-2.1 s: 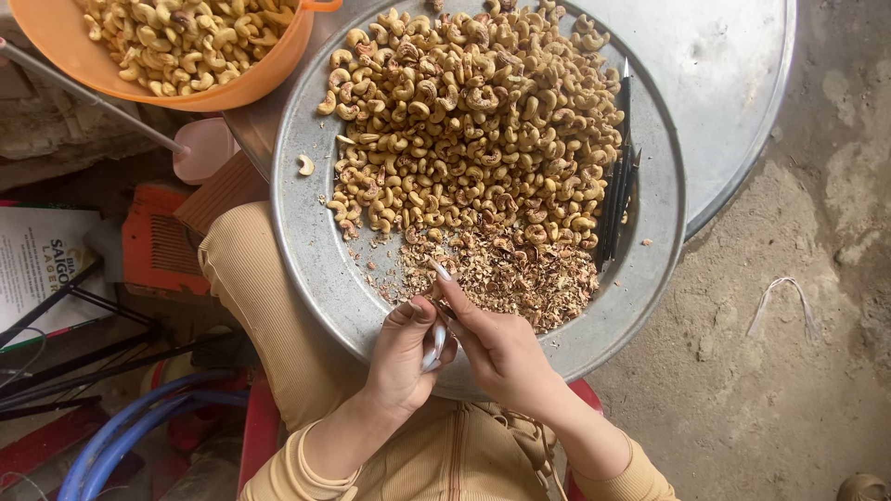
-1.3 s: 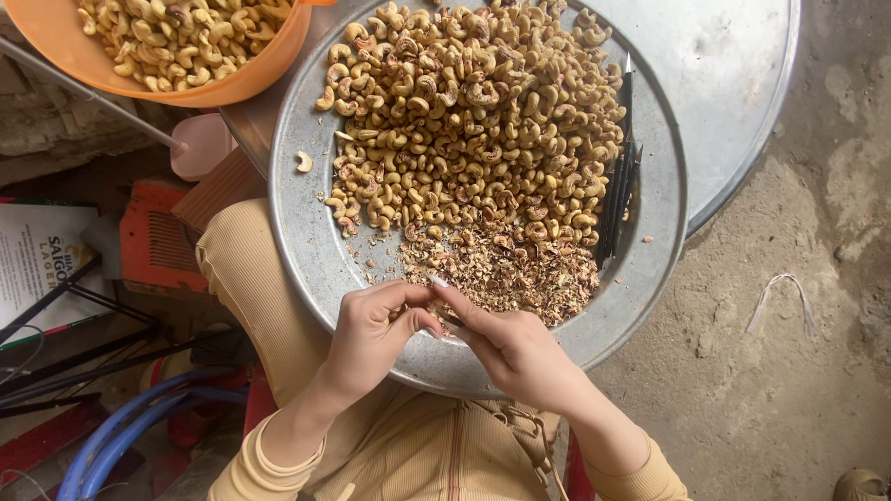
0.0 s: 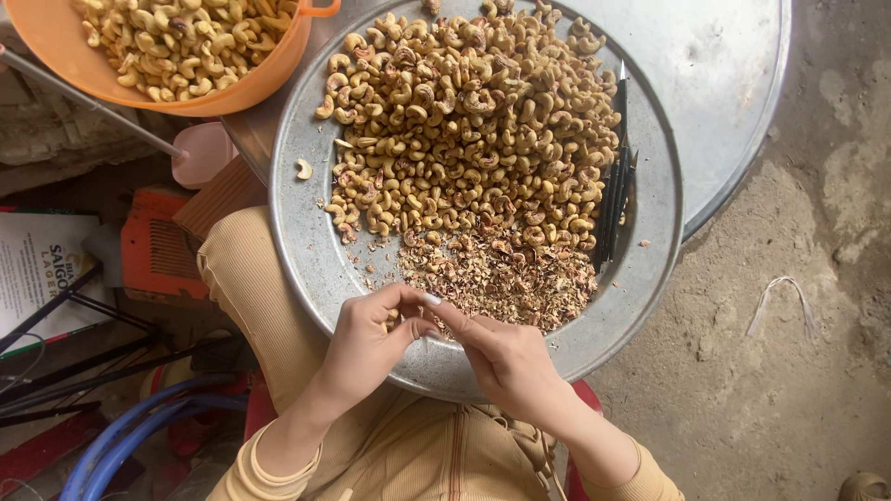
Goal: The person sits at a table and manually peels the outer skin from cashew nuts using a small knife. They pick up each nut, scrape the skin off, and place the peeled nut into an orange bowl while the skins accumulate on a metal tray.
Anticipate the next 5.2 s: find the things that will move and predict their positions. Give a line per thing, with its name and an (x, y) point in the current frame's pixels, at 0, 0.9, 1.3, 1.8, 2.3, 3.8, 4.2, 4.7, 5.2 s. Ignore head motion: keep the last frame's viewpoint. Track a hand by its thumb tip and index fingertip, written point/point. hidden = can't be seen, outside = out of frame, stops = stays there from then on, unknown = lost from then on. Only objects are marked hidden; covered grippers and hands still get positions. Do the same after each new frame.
small peeling knife: (440, 326) (501, 298) (482, 304) (444, 310) (442, 307) (509, 293) (453, 304) (456, 304) (447, 303)
cashew nut: hidden (446, 248) (427, 277) (427, 294) (413, 284) hidden hidden hidden hidden
cashew nut: hidden hidden hidden hidden hidden (467, 254) (440, 293) (442, 291) (434, 294)
left hand: (435, 323)/(433, 308) (461, 250)/(458, 251) (427, 286)/(434, 267) (422, 302)/(435, 283) (403, 296)/(422, 277) (462, 256)/(466, 245) (443, 294)/(453, 286) (446, 315)/(458, 281) (436, 298)/(445, 298)
right hand: (472, 338)/(434, 301) (506, 321)/(495, 280) (485, 324)/(477, 277) (445, 330)/(450, 268) (444, 320)/(440, 263) (506, 318)/(507, 269) (464, 323)/(449, 277) (459, 322)/(446, 275) (457, 328)/(441, 283)

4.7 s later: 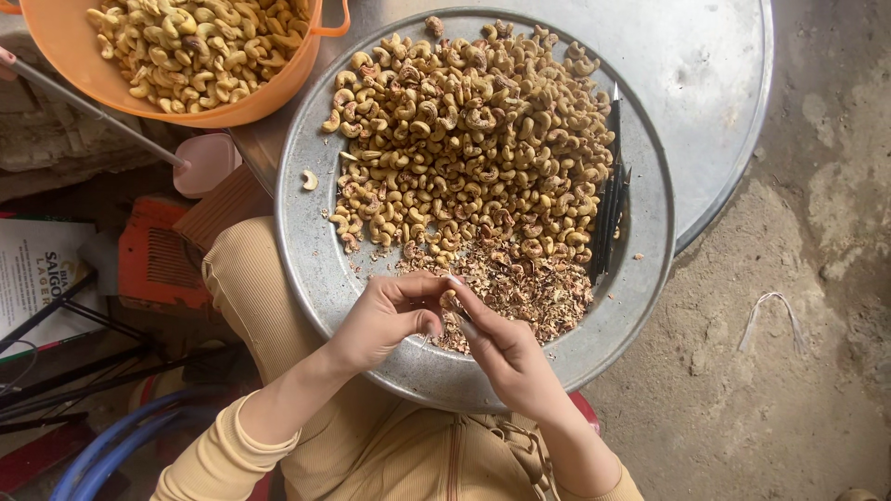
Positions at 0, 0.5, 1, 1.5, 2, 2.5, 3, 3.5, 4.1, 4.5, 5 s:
small peeling knife: (461, 313) (453, 312) (445, 306) (439, 301) (444, 317) (439, 314) (435, 315) (436, 318) (441, 323) (442, 323) (439, 315)
cashew nut: (447, 301) (440, 303) (434, 306) (431, 305) (433, 309) stops
left hand: (451, 324)/(462, 291) (441, 307)/(451, 307) (437, 309)/(444, 323) (435, 312)/(441, 314) (432, 323)/(447, 303) (429, 322)/(449, 328) (426, 318)/(443, 325) (423, 321)/(433, 341) (428, 330)/(439, 309) (426, 327)/(434, 342) (435, 323)/(428, 341)
right hand: (464, 330)/(452, 285) (462, 337)/(446, 292) (474, 332)/(447, 294) (467, 333)/(445, 294) (456, 344)/(443, 297) (466, 331)/(444, 300) (457, 340)/(437, 296) (459, 338)/(438, 296) (454, 350)/(440, 296) (455, 347)/(438, 296) (460, 335)/(436, 297)

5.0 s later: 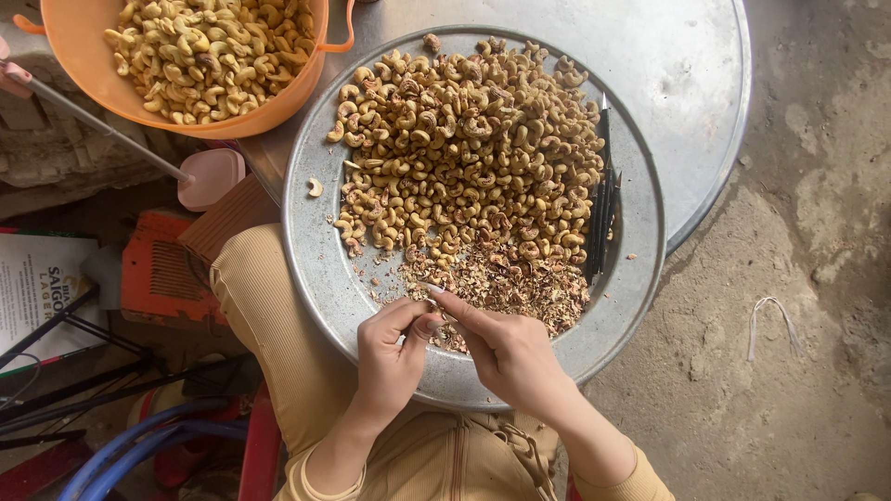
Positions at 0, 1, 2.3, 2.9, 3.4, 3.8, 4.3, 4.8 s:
small peeling knife: (441, 310) (457, 321) (485, 316) (487, 316) (455, 325) (456, 324) (457, 326) (452, 336)
left hand: (438, 316)/(431, 336) (440, 321)/(430, 331) (445, 326)/(457, 305) (425, 303)/(445, 285) (426, 310)/(447, 303) (428, 315)/(449, 309) (429, 319)/(445, 307) (423, 311)/(442, 299)
right hand: (462, 329)/(438, 293) (466, 339)/(444, 293) (490, 333)/(479, 289) (487, 333)/(480, 285) (455, 339)/(470, 277) (456, 340)/(465, 275) (466, 338)/(467, 274) (461, 347)/(457, 282)

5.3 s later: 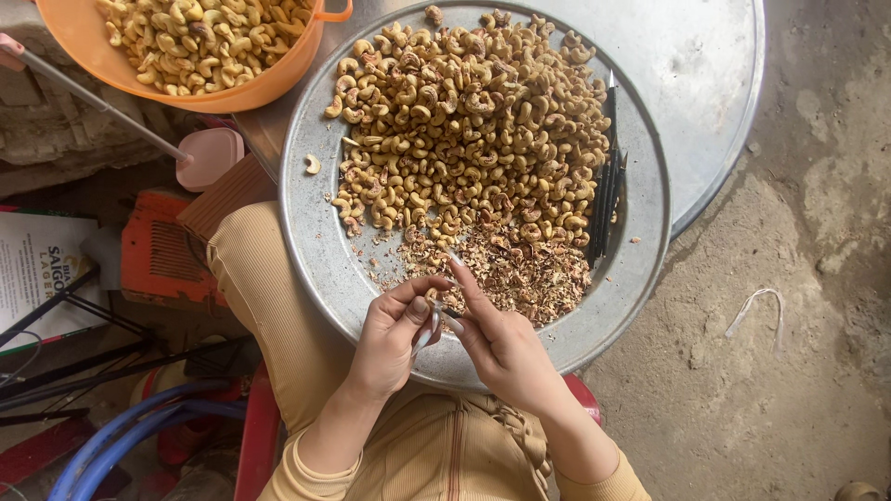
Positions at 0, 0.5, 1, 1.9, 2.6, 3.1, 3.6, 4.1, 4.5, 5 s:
small peeling knife: (450, 312) (448, 315) (447, 315) (444, 311) (449, 306) (502, 297) (501, 300) (478, 309) (483, 302) (453, 295)
cashew nut: hidden hidden hidden hidden hidden hidden hidden hidden (406, 235) (435, 276)
left hand: (427, 295)/(449, 285) (424, 297)/(446, 286) (432, 304)/(441, 288) (423, 297)/(440, 291) (419, 295)/(442, 291) (415, 217)/(417, 223) (407, 241)/(403, 231) (416, 242)/(399, 215) (415, 237)/(405, 232) (435, 271)/(456, 260)
right hand: (458, 323)/(454, 257) (455, 328)/(450, 265) (450, 329)/(448, 266) (455, 321)/(456, 261) (455, 316)/(457, 253) (503, 305)/(507, 248) (496, 313)/(504, 255) (472, 319)/(472, 264) (476, 312)/(478, 260) (467, 309)/(448, 271)

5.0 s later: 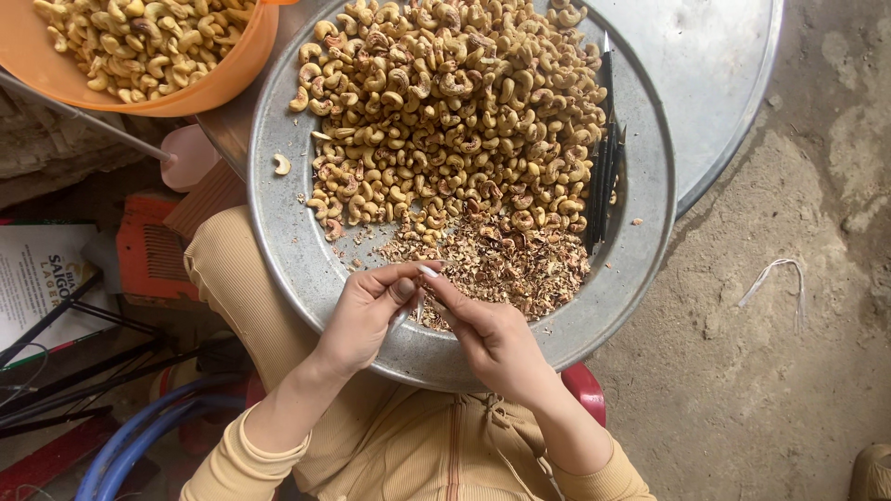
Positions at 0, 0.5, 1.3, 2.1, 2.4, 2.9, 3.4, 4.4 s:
left hand: (417, 274)/(439, 261) (422, 295)/(432, 285) (421, 295)/(428, 285) (415, 294)/(426, 276) (415, 295)/(424, 274) (416, 299)/(427, 282) (412, 286)/(429, 297) (417, 309)/(426, 310)
right hand: (451, 316)/(427, 277) (446, 323)/(420, 276) (453, 308)/(424, 273) (443, 320)/(421, 271) (442, 323)/(421, 280) (454, 304)/(412, 273) (449, 319)/(423, 275) (439, 331)/(417, 286)

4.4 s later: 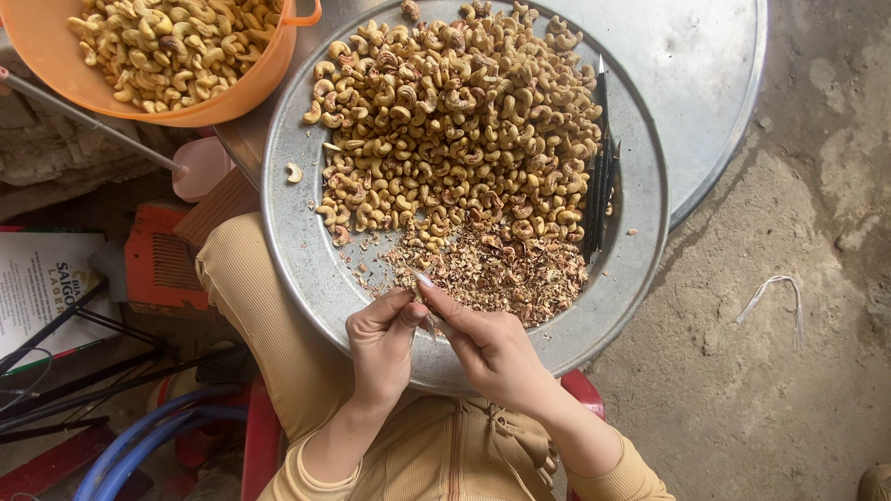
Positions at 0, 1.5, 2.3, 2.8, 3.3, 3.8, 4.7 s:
left hand: (422, 308)/(430, 310) (430, 308)/(432, 324) (426, 308)/(432, 319) (403, 295)/(426, 318) (398, 308)/(422, 336) (405, 317)/(406, 339) (407, 323)/(418, 334)

